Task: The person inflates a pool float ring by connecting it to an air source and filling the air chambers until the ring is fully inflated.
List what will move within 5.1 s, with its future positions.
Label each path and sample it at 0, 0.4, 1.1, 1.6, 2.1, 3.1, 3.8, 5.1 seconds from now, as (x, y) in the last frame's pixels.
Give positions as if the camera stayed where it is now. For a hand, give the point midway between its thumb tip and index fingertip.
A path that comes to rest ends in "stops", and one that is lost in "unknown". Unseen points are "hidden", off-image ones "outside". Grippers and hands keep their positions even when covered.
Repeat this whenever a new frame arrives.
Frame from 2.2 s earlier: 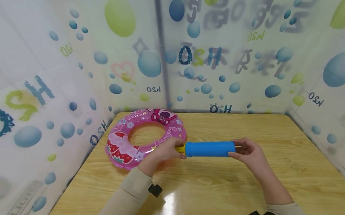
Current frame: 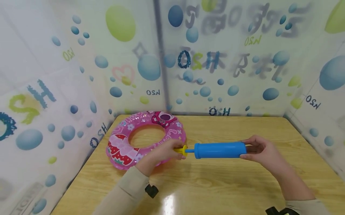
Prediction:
blue hand pump with yellow nozzle: (213, 150) (208, 153) (208, 152) (208, 154) (206, 163) (204, 170) stops
left hand: (184, 153) (187, 154) (179, 151) (164, 153) stops
right hand: (238, 149) (232, 151) (231, 150) (231, 155) (226, 168) (194, 166) (189, 170) (191, 172)

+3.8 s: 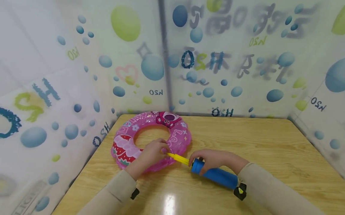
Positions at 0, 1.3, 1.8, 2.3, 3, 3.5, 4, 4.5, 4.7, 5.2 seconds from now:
pink inflatable swim ring: (151, 141) (154, 141) (154, 138) (159, 140) (176, 141) (189, 142) (196, 142) stops
blue hand pump with yellow nozzle: (207, 171) (209, 171) (225, 166) (248, 161) (270, 161) (273, 161) (274, 161) (277, 160) stops
left hand: (167, 155) (168, 155) (166, 153) (173, 153) (186, 157) (196, 159) (203, 159) (200, 154) (199, 154) (198, 153)
right hand: (192, 171) (193, 173) (211, 167) (232, 160) (253, 159) (256, 158) (256, 156) (238, 151) (226, 155) (201, 164)

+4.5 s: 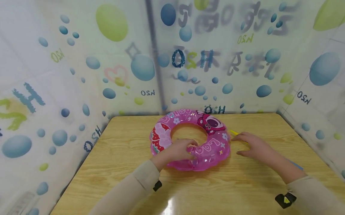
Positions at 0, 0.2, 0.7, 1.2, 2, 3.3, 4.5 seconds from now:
left hand: (194, 153) (193, 153) (192, 152) (191, 152) (192, 151) (192, 159) (194, 157)
right hand: (231, 148) (219, 152) (196, 163) (190, 164) (193, 163) (196, 163) (194, 156)

